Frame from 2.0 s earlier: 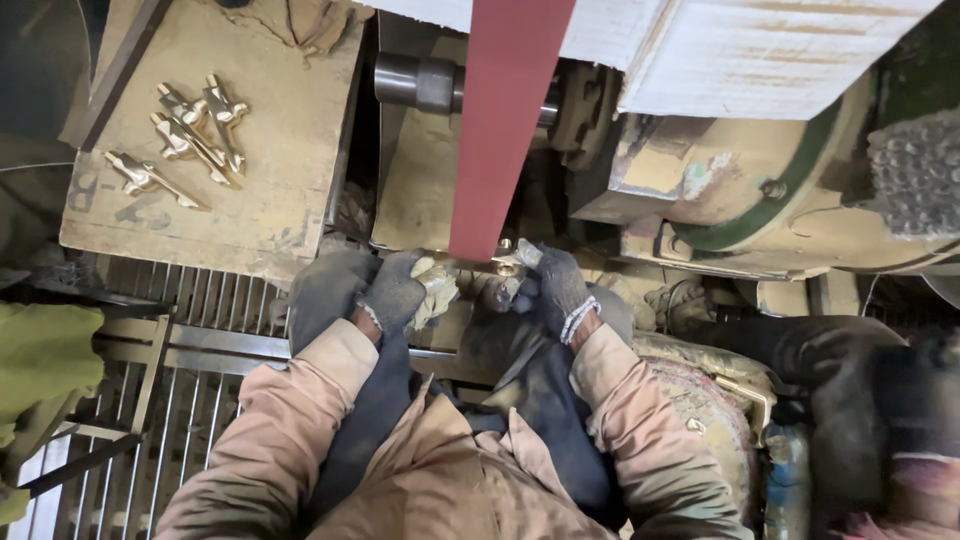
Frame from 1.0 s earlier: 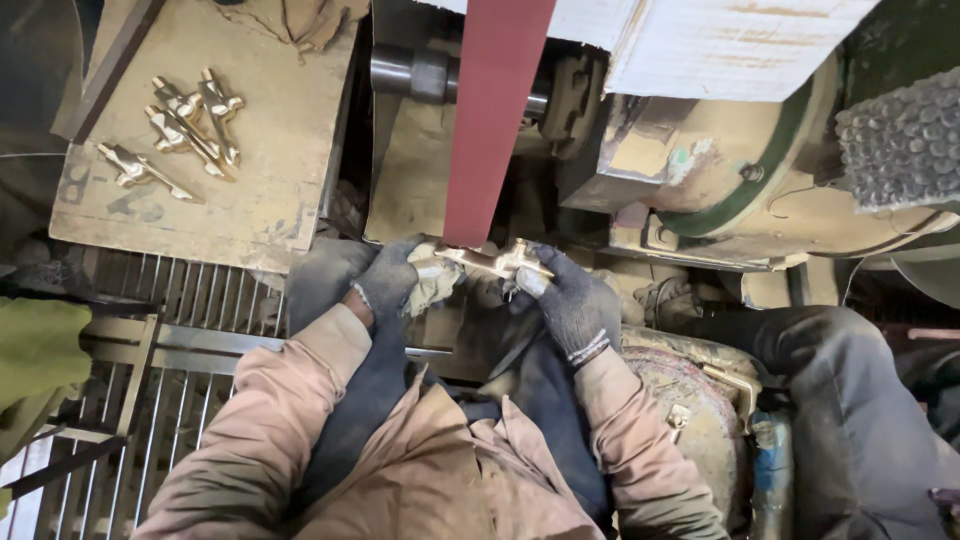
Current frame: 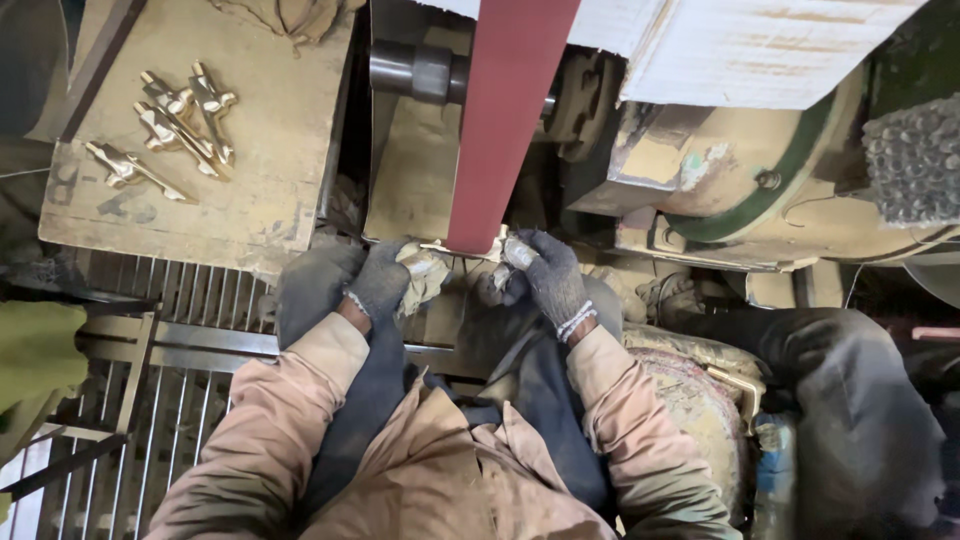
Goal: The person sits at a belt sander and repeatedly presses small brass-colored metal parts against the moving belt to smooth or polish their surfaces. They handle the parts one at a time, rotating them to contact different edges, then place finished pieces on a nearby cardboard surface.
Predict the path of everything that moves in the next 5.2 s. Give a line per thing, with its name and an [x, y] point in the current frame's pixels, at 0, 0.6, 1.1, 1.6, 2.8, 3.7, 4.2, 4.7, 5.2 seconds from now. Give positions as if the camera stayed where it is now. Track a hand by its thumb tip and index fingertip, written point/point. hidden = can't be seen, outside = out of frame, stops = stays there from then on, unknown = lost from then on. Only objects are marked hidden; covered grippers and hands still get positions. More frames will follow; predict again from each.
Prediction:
brass valve body: [474, 252] [465, 322] [550, 351] [685, 446] [677, 426] stops
brass valve body: [211, 108] [211, 108] [211, 108] [211, 108] [211, 108] [238, 113] [248, 166] [253, 264] [486, 364]
dirty beige rag: [422, 279] [413, 309] [420, 306] [420, 311] [305, 231] hidden hidden [234, 343] [430, 427]
left hand: [437, 250]/[442, 260] [434, 293]/[448, 270] [441, 295]/[450, 278] [433, 306]/[445, 292] [329, 221]/[315, 194] [238, 140]/[223, 124] [262, 203]/[241, 194] [231, 299]/[249, 290] [444, 431]/[457, 401]
right hand: [510, 243]/[506, 237] [492, 364]/[485, 332] [554, 393]/[553, 350] [685, 462]/[679, 451] [574, 306]/[584, 281] [574, 300]/[580, 276] [572, 298]/[581, 282] [557, 311]/[561, 292] [471, 407]/[447, 360]

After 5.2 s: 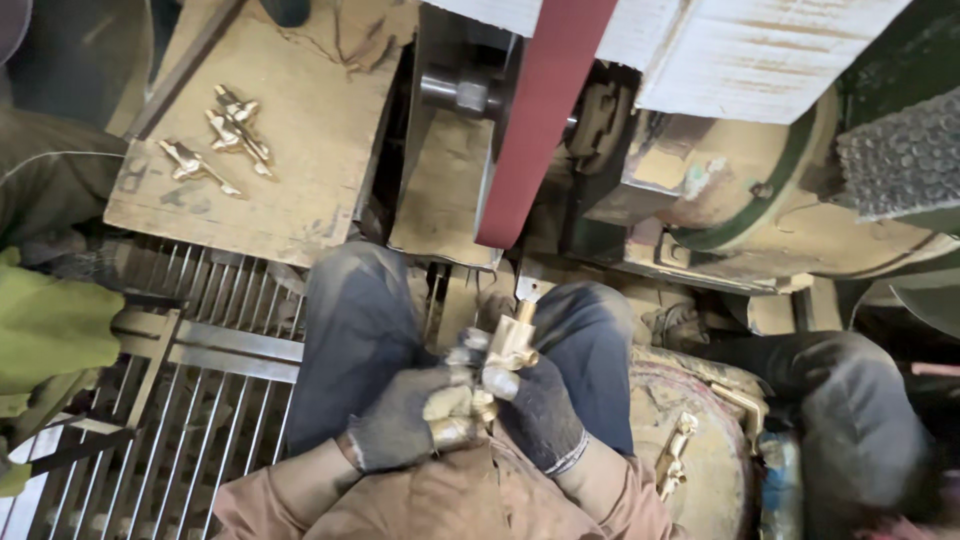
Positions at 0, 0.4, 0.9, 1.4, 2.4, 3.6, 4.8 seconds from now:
brass valve body: [506, 354] [503, 387] [508, 355] [501, 270] [500, 262] [483, 271] [475, 312]
dirty beige rag: [451, 409] [447, 350] [450, 353] [456, 288] [463, 293] [460, 298] [421, 311]
left hand: [465, 413]/[477, 388] [457, 375]/[467, 324] [469, 366]/[479, 323] [485, 285]/[486, 268] [487, 289]/[480, 283] [484, 274]/[491, 279] [424, 317]/[444, 279]
right hand: [494, 383]/[473, 343] [502, 416]/[493, 398] [542, 391]/[556, 348] [529, 290]/[551, 253] [516, 243]/[527, 203] [516, 211]/[505, 225] [526, 345]/[537, 324]

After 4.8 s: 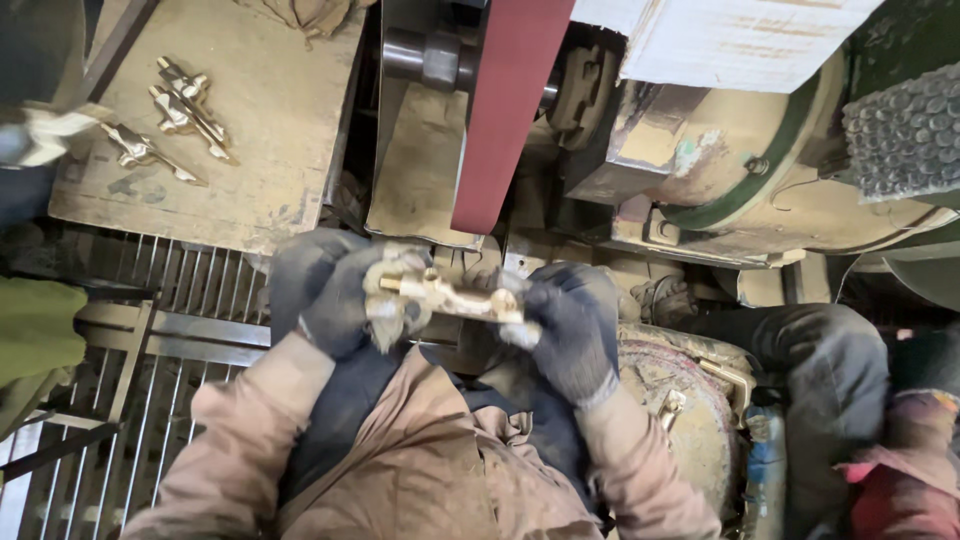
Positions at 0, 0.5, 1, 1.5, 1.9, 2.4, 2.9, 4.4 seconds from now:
brass valve body: [454, 299] [451, 233] [439, 224] [445, 229] [450, 237] [441, 229] [451, 236] [519, 351]
dirty beige rag: [394, 301] [403, 243] [417, 249] [410, 249] [406, 247] [407, 252] [408, 249] [318, 306]
left hand: [398, 308]/[419, 266] [429, 220]/[431, 192] [434, 214]/[439, 209] [428, 217]/[431, 203] [423, 223]/[428, 202] [424, 207]/[435, 217] [425, 220]/[431, 208] [335, 328]/[300, 265]
right hand: [507, 332]/[519, 310] [494, 244]/[490, 237] [493, 217]/[484, 229] [492, 229]/[485, 236] [490, 252]/[493, 232] [485, 253]/[483, 253] [492, 256]/[495, 241] [540, 313]/[497, 302]

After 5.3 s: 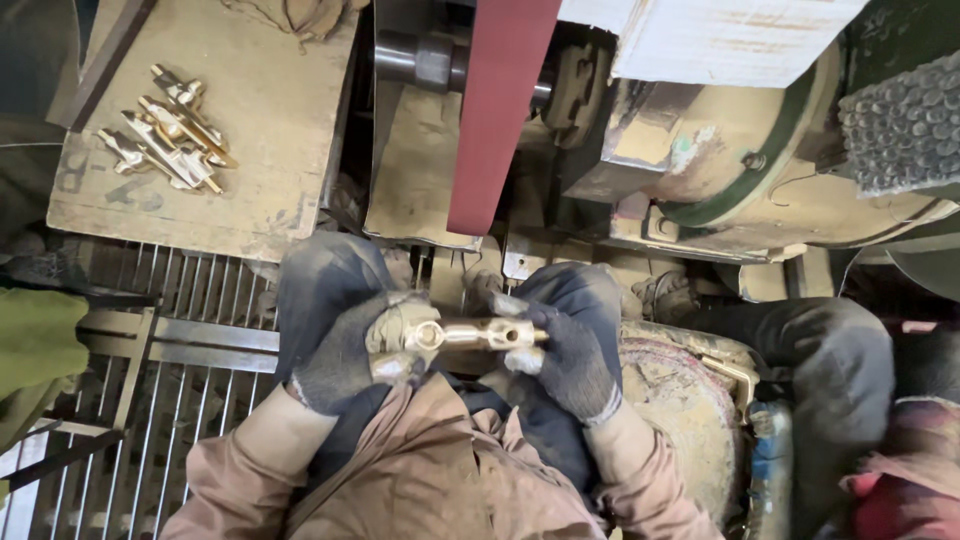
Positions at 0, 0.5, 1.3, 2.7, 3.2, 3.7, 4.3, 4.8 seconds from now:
brass valve body: [471, 334] [468, 246] [468, 240] [472, 244] [475, 247] [495, 305] [498, 259] [493, 251]
dirty beige rag: [399, 339] [409, 254] [423, 252] [422, 259] [429, 268] [427, 305] [434, 267] [433, 262]
left hand: [417, 355]/[427, 309] [434, 260]/[430, 231] [444, 223]/[443, 238] [437, 250]/[440, 238] [443, 253]/[441, 250] [452, 310]/[456, 291] [455, 259]/[464, 249] [452, 245]/[458, 238]
right hand: [506, 353]/[507, 309] [492, 259]/[500, 230] [498, 233]/[501, 231] [511, 238]/[506, 228] [512, 228]/[508, 241] [532, 315]/[521, 296] [529, 271]/[537, 248] [527, 259]/[519, 243]

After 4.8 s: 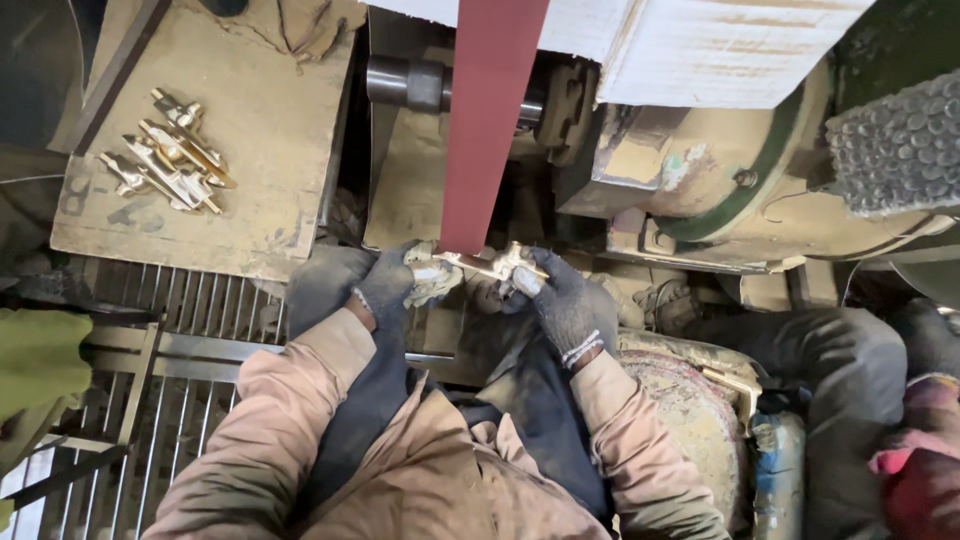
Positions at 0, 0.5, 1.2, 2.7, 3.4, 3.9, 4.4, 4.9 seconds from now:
brass valve body: [489, 266] [472, 257] [465, 273] [662, 455] [656, 417] stops
brass valve body: [132, 177] [132, 177] [132, 177] [132, 177] [132, 177] [132, 177] [131, 179] [157, 211]
dirty beige rag: [429, 278] [414, 275] [407, 282] [419, 314] [356, 276] [151, 224] [141, 207] [166, 238]
left hand: [448, 260]/[454, 253] [436, 253]/[445, 266] [421, 268]/[423, 272] [426, 317]/[436, 291] [370, 272]/[368, 262] [150, 200]/[112, 183] [140, 189]/[114, 169] [177, 217]/[145, 200]
right hand: [522, 274]/[515, 257] [503, 257]/[497, 240] [491, 284]/[485, 275] [666, 477]/[665, 480] [526, 331]/[527, 314] [516, 326]/[516, 314] stops

